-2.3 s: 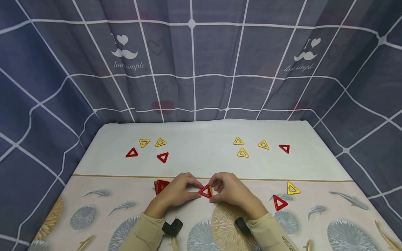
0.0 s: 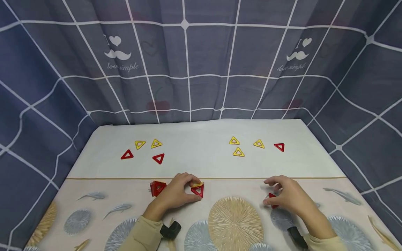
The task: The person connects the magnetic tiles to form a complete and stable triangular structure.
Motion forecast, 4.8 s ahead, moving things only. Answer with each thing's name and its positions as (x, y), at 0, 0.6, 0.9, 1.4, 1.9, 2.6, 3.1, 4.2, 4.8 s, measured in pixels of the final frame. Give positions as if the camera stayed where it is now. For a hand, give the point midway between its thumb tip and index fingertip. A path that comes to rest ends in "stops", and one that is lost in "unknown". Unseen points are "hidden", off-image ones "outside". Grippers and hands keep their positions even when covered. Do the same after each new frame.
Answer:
red triangular magnetic tile: (273, 200) (275, 201) (275, 201) (272, 197) (263, 191) (248, 189) (243, 194) (230, 187) (206, 186)
right hand: (263, 196) (271, 205) (270, 207) (269, 201) (261, 194) (246, 192) (242, 195) (227, 191) (204, 190)

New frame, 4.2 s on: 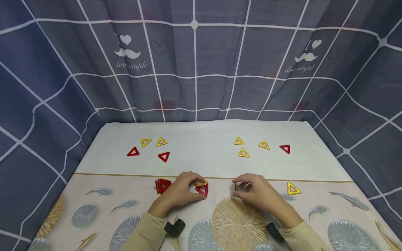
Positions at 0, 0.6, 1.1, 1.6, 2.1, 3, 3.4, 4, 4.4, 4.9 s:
yellow triangular magnetic tile: (202, 184) (202, 184) (202, 184) (203, 185) (210, 187) (211, 190) (209, 186) (206, 188) stops
red triangular magnetic tile: (235, 187) (211, 185) (209, 187) (208, 189) (210, 192) (209, 188) (208, 184) (209, 185) stops
right hand: (232, 191) (209, 189) (205, 191) (207, 193) (210, 194) (211, 200) (209, 198) (209, 193) (208, 192) (225, 191)

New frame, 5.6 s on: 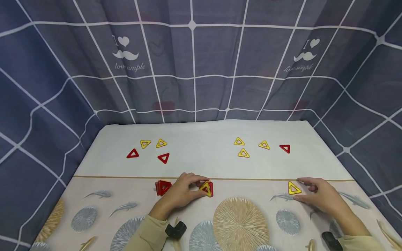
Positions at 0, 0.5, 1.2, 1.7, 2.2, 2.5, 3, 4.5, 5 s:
yellow triangular magnetic tile: (294, 188) (294, 189) (292, 188) (291, 188) (282, 182) (259, 179) (223, 185) (211, 186) (212, 187)
right hand: (297, 190) (293, 191) (289, 190) (291, 192) (280, 185) (257, 182) (221, 188) (210, 190) (209, 191)

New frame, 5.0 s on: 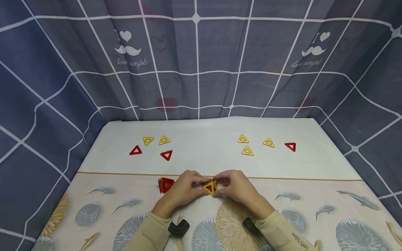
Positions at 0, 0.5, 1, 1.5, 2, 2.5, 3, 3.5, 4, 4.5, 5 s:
red triangular magnetic tile: (210, 186) (210, 185) (209, 184) (225, 183) (261, 179) (278, 178) hidden hidden hidden (279, 180) (279, 180)
yellow triangular magnetic tile: (209, 188) (209, 187) (209, 186) (223, 184) (260, 180) (279, 179) hidden hidden hidden (278, 181) (278, 181)
red triangular magnetic tile: (212, 183) (212, 183) (211, 182) (226, 181) (263, 177) (280, 176) hidden hidden hidden (281, 178) (281, 178)
yellow triangular magnetic tile: (215, 185) (215, 185) (215, 185) (229, 183) (265, 179) (283, 178) hidden hidden hidden (283, 181) (283, 181)
yellow triangular magnetic tile: (247, 151) (247, 151) (247, 151) (247, 151) (247, 151) (247, 151) (247, 151) (247, 151) (244, 152) (229, 165) (217, 178)
left hand: (209, 188) (209, 188) (208, 189) (206, 189) (203, 187) (175, 169) (164, 179) (164, 182) (165, 182) (166, 185) (166, 186)
right hand: (212, 189) (210, 188) (208, 189) (223, 187) (261, 182) (280, 178) (250, 154) (246, 150) (242, 153) (227, 166) (215, 181)

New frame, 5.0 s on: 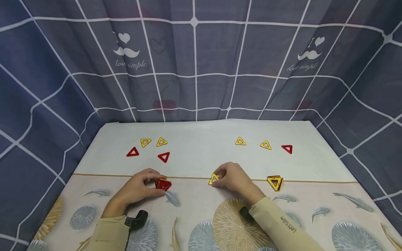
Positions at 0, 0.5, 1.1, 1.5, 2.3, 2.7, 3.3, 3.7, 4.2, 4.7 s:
yellow triangular magnetic tile: (214, 180) (208, 185) stops
left hand: (163, 187) (163, 187) (162, 176) (201, 182) (208, 187) stops
right hand: (212, 182) (207, 189) (208, 187) (225, 173) (247, 148) (239, 141) (239, 141) (236, 142) stops

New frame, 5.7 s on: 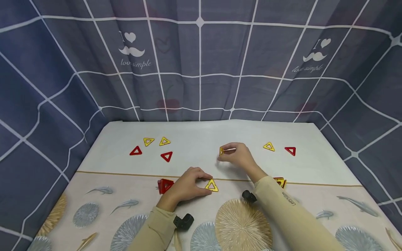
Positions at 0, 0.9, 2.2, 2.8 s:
yellow triangular magnetic tile: (221, 151) (219, 181) (217, 181) (215, 181)
right hand: (218, 155) (217, 184) (218, 188) (219, 184)

